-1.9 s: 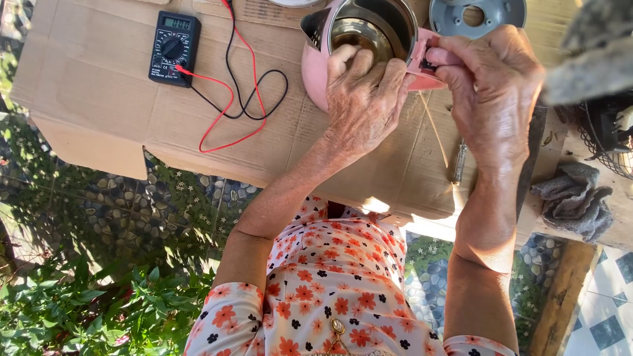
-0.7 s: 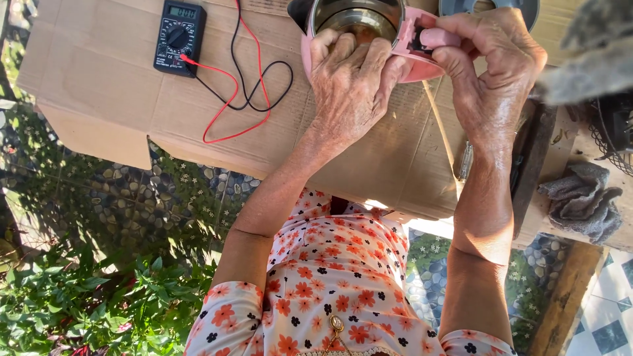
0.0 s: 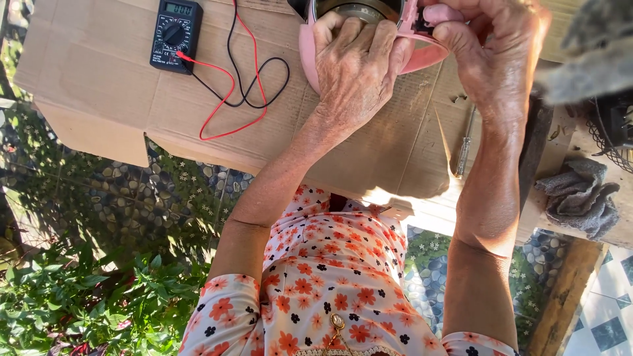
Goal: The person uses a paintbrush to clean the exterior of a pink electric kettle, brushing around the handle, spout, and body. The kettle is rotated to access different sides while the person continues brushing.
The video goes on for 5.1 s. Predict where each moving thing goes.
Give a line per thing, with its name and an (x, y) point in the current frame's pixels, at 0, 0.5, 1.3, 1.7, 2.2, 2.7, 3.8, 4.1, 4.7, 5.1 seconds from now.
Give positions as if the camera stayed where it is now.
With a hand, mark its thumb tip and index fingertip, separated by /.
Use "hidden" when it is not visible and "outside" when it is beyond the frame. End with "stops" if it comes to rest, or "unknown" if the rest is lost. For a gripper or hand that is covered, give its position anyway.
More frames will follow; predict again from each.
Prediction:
pink electric kettle: (360, 28) (357, 27) (354, 16) (356, 18) (351, 20) (352, 21) (351, 37) stops
small pink switch cover: (442, 14) (437, 17) (426, 9) (427, 8) (429, 9) (449, 7) hidden hidden (430, 14) (425, 5)
left hand: (403, 37)/(388, 40) (401, 35)/outside (396, 39)/outside (399, 38)/outside (401, 24)/outside (392, 44)/outside unknown
right hand: (435, 19)/(433, 7) (438, 34)/(435, 8) (434, 16)/(419, 9) (453, 28)/(429, 19) (431, 16)/(434, 1) (453, 24)/(451, 3) (429, 4)/(427, 8) (421, 18)/outside (446, 30)/(450, 1) (441, 17)/outside

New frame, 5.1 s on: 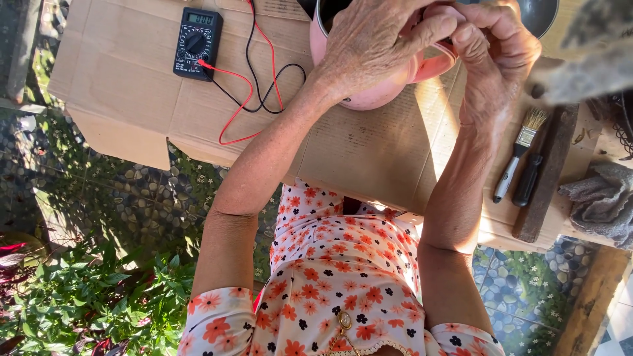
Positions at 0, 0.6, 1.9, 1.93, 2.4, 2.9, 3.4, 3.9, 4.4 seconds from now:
pink electric kettle: (370, 49) (383, 43) (382, 35) (381, 35) (385, 36) (374, 38) (374, 34) stops
small pink switch cover: (445, 14) (479, 1) (468, 19) (467, 20) (468, 22) (506, 38) (452, 62) (467, 62) (467, 62)
left hand: (437, 22)/(426, 25) (416, 36)/outside (412, 75)/(385, 68) (412, 75)/(385, 69) (413, 80)/(390, 71) (395, 76)/(372, 69) (391, 76)/(369, 70) (390, 80)/(371, 70) (388, 81)/(370, 70)
right hand: (462, 26)/(457, 8) (486, 12)/(473, 6) (483, 22)/(480, 3) (489, 23)/(486, 2) (472, 24)/(472, 13) (515, 42)/(504, 35) (453, 61)/(455, 64) (473, 67)/(477, 59) (533, 153)/(534, 146)

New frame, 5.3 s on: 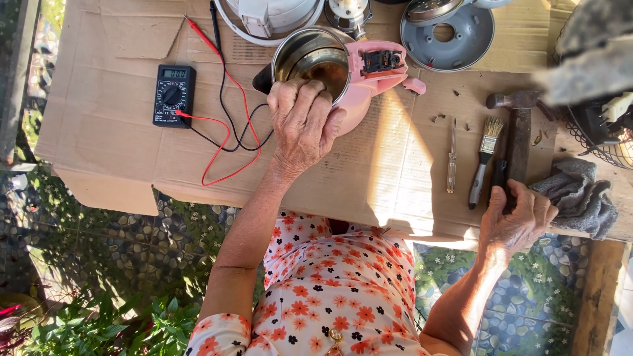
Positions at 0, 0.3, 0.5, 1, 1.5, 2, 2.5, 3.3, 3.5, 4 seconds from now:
pink electric kettle: (323, 75) (323, 75) (323, 75) (324, 73) (324, 77) (325, 74) (338, 72) (341, 70) stops
paintbrush: (485, 158) (485, 158) (485, 158) (487, 157) (493, 158) (512, 166) (391, 137) (409, 126) (414, 124) (381, 140)
left hand: (341, 115)/(328, 100) (340, 114)/(329, 100) (341, 113)/(329, 99) (342, 113)/(330, 99) (341, 113)/(329, 100) (339, 109)/(332, 101) (324, 103)/(321, 84) (339, 107)/(334, 87) (324, 102)/(324, 77) (285, 65)/(305, 66)
right hand: (501, 185)/(509, 182) (490, 179)/(502, 179) (481, 178)/(496, 178) (477, 175)/(488, 172) (489, 178)/(497, 183) (506, 189)/(512, 193) (403, 157)/(414, 155) (417, 145)/(428, 146) (426, 144)/(433, 142) (400, 156)/(411, 156)

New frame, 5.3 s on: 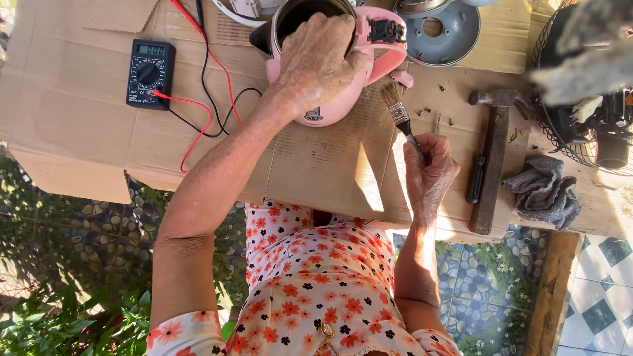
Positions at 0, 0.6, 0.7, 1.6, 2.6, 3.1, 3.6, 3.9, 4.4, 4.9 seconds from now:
pink electric kettle: (322, 57) (337, 52) (341, 54) (335, 53) (326, 54) stops
paintbrush: (404, 125) (419, 113) (418, 106) (390, 67) (353, 91) (413, 91) (417, 62) (401, 52) (414, 52) (415, 55)
left hand: (359, 51)/(346, 43) (346, 35)/(318, 35) (349, 35)/(329, 39) (333, 40)/(315, 48) (306, 42)/(306, 46) (288, 41)/(290, 44) (290, 39)/(291, 41) (296, 36)/(299, 35) (288, 30)/(286, 39) (294, 30)/(296, 37)
right hand: (410, 145)/(417, 145) (422, 134)/(430, 138) (421, 127)/(430, 131) (398, 93)/(404, 84) (373, 121)/(377, 108) (421, 115)/(420, 109) (426, 89)/(422, 83) (413, 75)/(412, 69) (426, 75)/(423, 65) (422, 84)/(421, 68)

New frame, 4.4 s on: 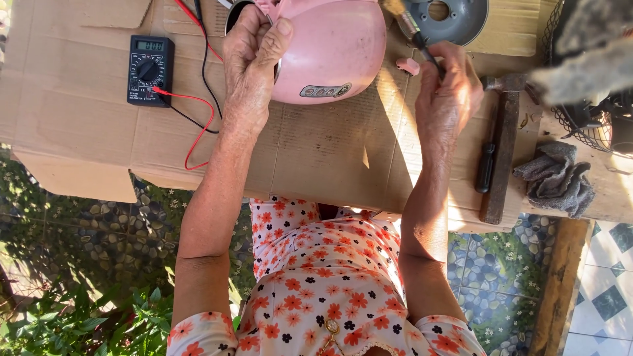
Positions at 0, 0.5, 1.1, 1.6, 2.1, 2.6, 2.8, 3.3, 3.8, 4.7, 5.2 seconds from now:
pink electric kettle: (320, 44) (323, 43) (320, 41) (319, 41) (323, 38) (328, 37) (328, 37) (331, 37) (330, 32) (316, 33) (311, 43)
paintbrush: (417, 38) (418, 41) (413, 61) (399, 97) (386, 100) (364, 95) (398, 110) (366, 97) (379, 95) (412, 72) (425, 56)
left hand: (286, 20)/(285, 29) (292, 19)/(294, 27) (290, 13)/(290, 25) (288, 9)/(291, 12) (296, 3)/(298, 8) outside/(310, 8) outside/(290, 18) outside/(274, 19) outside/(288, 7) (279, 2)/(279, 9) (272, 33)/(282, 11)
right hand: (431, 61)/(427, 51) (427, 71)/(426, 54) (415, 101)/(417, 85) (405, 127)/(406, 113) (391, 133)/(392, 119) (376, 131)/(377, 116) (405, 140)/(405, 127) (379, 132)/(379, 119) (388, 133)/(391, 119) (414, 106)/(414, 90) (441, 91)/(435, 76)

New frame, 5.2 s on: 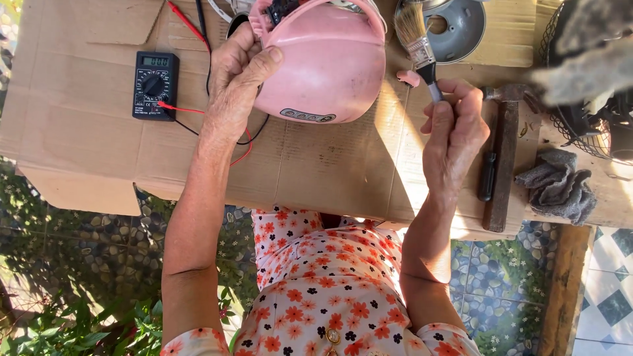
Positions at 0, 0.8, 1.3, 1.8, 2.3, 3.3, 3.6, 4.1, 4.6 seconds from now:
pink electric kettle: (316, 59) (327, 68) (329, 76) (340, 59) (342, 84) (316, 94) (310, 95) (310, 91) (335, 75)
paintbrush: (426, 70) (427, 84) (445, 111) (434, 113) (407, 113) (370, 147) (343, 153) (397, 149) (351, 155)
left hand: (279, 50)/(288, 30) (288, 58)/(290, 59) (280, 60)/(267, 54) (297, 79)/(305, 73) (303, 117)/(318, 108) (282, 149)/(286, 149) (281, 168)/(288, 140) (285, 133)/(280, 130) (318, 123)/(313, 126)
right hand: (443, 104)/(437, 89) (448, 116)/(441, 102) (462, 141)/(457, 128) (441, 137)/(444, 128) (417, 137)/(419, 124) (386, 169)/(387, 154) (355, 168)/(353, 157) (400, 171)/(395, 161) (365, 174)/(366, 161)

